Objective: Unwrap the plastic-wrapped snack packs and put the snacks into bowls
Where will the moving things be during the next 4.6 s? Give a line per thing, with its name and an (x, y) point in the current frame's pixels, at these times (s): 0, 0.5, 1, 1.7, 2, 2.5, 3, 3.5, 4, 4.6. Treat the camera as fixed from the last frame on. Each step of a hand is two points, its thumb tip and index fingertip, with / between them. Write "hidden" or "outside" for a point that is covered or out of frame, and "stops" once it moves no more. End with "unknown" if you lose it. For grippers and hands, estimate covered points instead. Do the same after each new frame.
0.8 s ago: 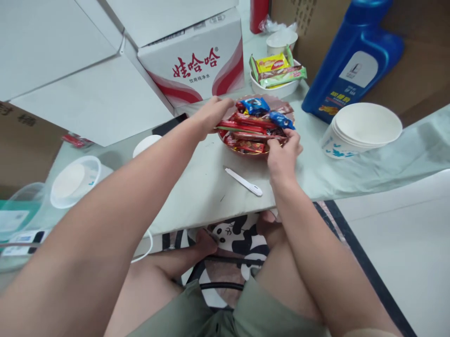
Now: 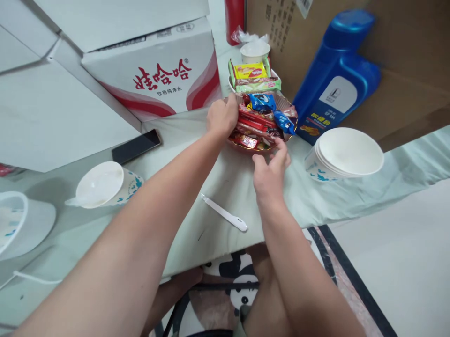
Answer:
clear plastic wrap: (95, 188) (95, 188) (95, 188) (95, 188) (95, 188) (95, 188) (165, 152) (258, 108) (257, 89) (259, 102)
pink scalloped bowl of snacks: (260, 122) (254, 107) (249, 98) (250, 83) (253, 75) (251, 81) stops
white paper cup with blue print: (108, 186) (108, 186) (108, 186) (108, 186) (108, 186) (108, 186) (171, 157) (259, 111) (256, 96) (260, 112)
left hand: (231, 94)/(233, 110) (230, 73)/(228, 89) (258, 123)/(272, 112) (274, 97)/(281, 86) (267, 87)/(273, 71) (127, 200)/(84, 186) (177, 168)/(170, 160) (264, 130)/(260, 117) (263, 109)/(257, 95) (185, 181)/(187, 188)
right hand: (256, 157)/(274, 137) (234, 154)/(245, 138) (240, 156)/(246, 147) (244, 165)/(248, 156) (247, 163)/(252, 156) (192, 201)/(196, 190) (204, 186)/(207, 176) (274, 161)/(277, 155) (260, 159)/(262, 150) (213, 170)/(231, 178)

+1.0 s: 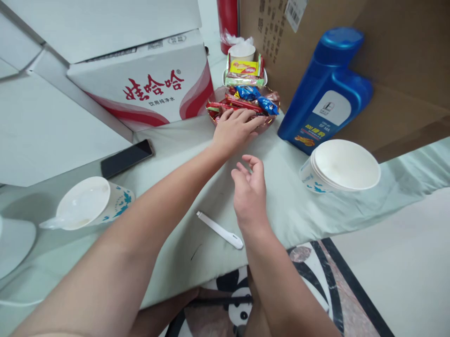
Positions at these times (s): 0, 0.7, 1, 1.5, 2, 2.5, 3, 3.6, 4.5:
clear plastic wrap: (79, 208) (79, 208) (79, 208) (79, 208) (157, 166) (253, 118) (252, 99) (254, 112) (254, 112)
pink scalloped bowl of snacks: (244, 108) (245, 92) (247, 85) (246, 90) stops
white paper cup with blue print: (93, 203) (93, 203) (93, 203) (93, 203) (163, 171) (254, 121) (251, 106) (256, 121) (256, 121)
left hand: (253, 133)/(268, 122) (269, 106)/(276, 95) (261, 98)/(268, 82) (115, 220)/(65, 208) (169, 183)/(162, 174) (260, 140)/(256, 127) (258, 118)/(252, 105) (175, 201)/(178, 207) outside
right hand: (234, 171)/(241, 160) (239, 183)/(242, 173) (242, 181)/(247, 173) (183, 222)/(188, 211) (197, 204)/(200, 194) (270, 175)/(274, 168) (256, 173)/(258, 163) (205, 189)/(225, 197) outside

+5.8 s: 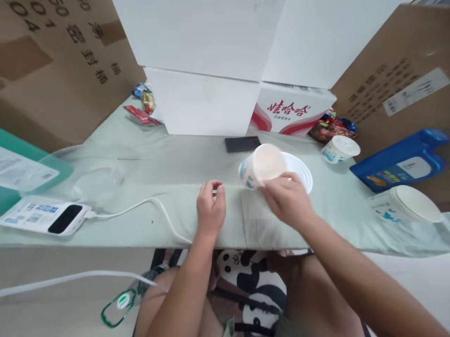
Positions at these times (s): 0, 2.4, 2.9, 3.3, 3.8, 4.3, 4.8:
white paper cup with blue print: (262, 167) hidden hidden (246, 185) stops
white snack packets: hidden hidden hidden (162, 144) (168, 161) (168, 161) (208, 170)
clear plastic wrap: hidden hidden hidden hidden (168, 161) (168, 161) (208, 170)
red wrapped snack pack: (141, 116) (141, 116) (141, 116) (164, 174) (171, 180) stops
yellow wrapped snack pack: (148, 101) hidden hidden (137, 141) (182, 164) stops
white and brown biscuit pack: hidden (133, 107) (133, 107) (133, 107) (133, 132) (149, 149) (171, 146)
left hand: (222, 185)/(225, 186) (177, 192)/(171, 181) (169, 184)/(168, 179) (166, 184)/(159, 177) (172, 185)/(156, 172) (172, 186)/(168, 175) (173, 185)/(173, 178)

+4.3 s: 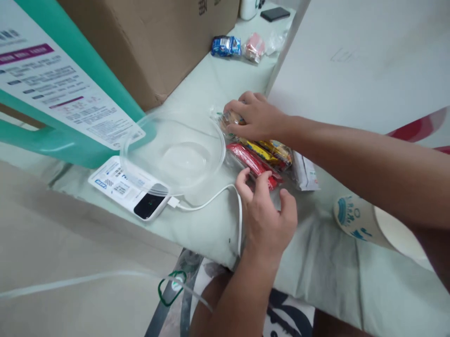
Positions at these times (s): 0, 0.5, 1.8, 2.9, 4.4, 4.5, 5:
white snack packets: (304, 172) (337, 187) outside (397, 237) (447, 273) (437, 269) (382, 269)
clear plastic wrap: (304, 172) (337, 187) outside (397, 237) (447, 273) (437, 269) (382, 269)
white and brown biscuit pack: (233, 121) (334, 159) stops
left hand: (279, 192)/(272, 172) (288, 195)/(288, 184) (429, 276)/(382, 222) (373, 238)/(344, 200) (390, 271)/(388, 255) (384, 260)/(368, 230) (346, 245)/(347, 228)
right hand: (227, 128)/(225, 112) (310, 168)/(310, 141) outside/(447, 308) outside (424, 329)/(415, 324) (429, 321)/(417, 310) (415, 312)/(410, 287)

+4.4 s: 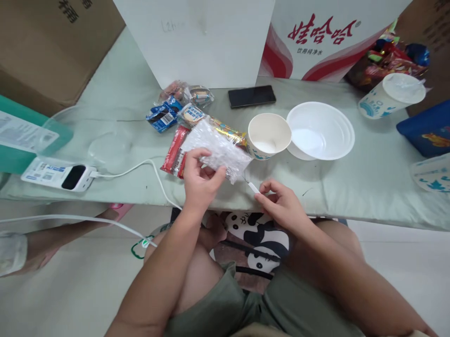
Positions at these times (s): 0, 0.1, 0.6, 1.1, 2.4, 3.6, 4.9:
white utility knife: (256, 190) (270, 187) (319, 178) stops
white snack packets: (217, 150) (213, 149) (228, 170) (240, 177) (244, 175) (392, 120) (328, 140)
clear plastic wrap: (217, 150) (212, 149) (228, 170) (240, 176) (239, 199) (268, 197) (323, 255)
left hand: (224, 167)/(209, 156) (219, 162)/(195, 146) (221, 167)/(217, 155) (197, 154)/(194, 161) (231, 178)/(228, 176) (234, 161)/(225, 170) (279, 227)/(266, 178)
right hand: (254, 194)/(261, 196) (265, 191)/(269, 190) (260, 190)/(256, 177) (286, 188)/(279, 196) (254, 188)/(237, 187) (382, 125)/(382, 113) (370, 265)/(367, 271)

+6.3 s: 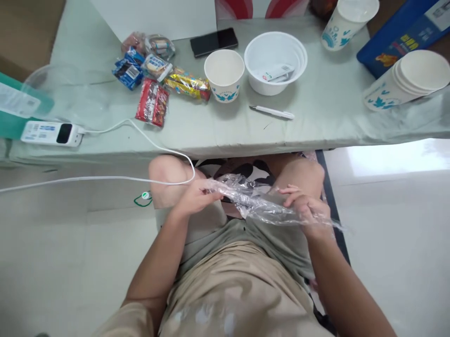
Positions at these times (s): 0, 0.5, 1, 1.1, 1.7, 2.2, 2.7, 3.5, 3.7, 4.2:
clear plastic wrap: (264, 205) (273, 189) (277, 177) (274, 181) (265, 197) (258, 188) (243, 183) (239, 195) (235, 186) (239, 168)
left hand: (230, 194)/(227, 195) (225, 174)/(226, 185) (230, 188)/(229, 168) (229, 191)/(227, 186) (236, 191)/(229, 193) (235, 182)/(230, 181) (231, 198)/(238, 177) (228, 170)/(230, 186) (233, 169)/(229, 170) (222, 160)/(222, 155)
right hand: (296, 204)/(288, 211) (325, 187)/(308, 198) (310, 202)/(304, 204) (305, 207)/(298, 210) (289, 201)/(295, 198) (270, 211)/(271, 206) (249, 186)/(241, 190) (259, 181)/(248, 190) (262, 178)/(248, 187) (255, 168)/(260, 160)

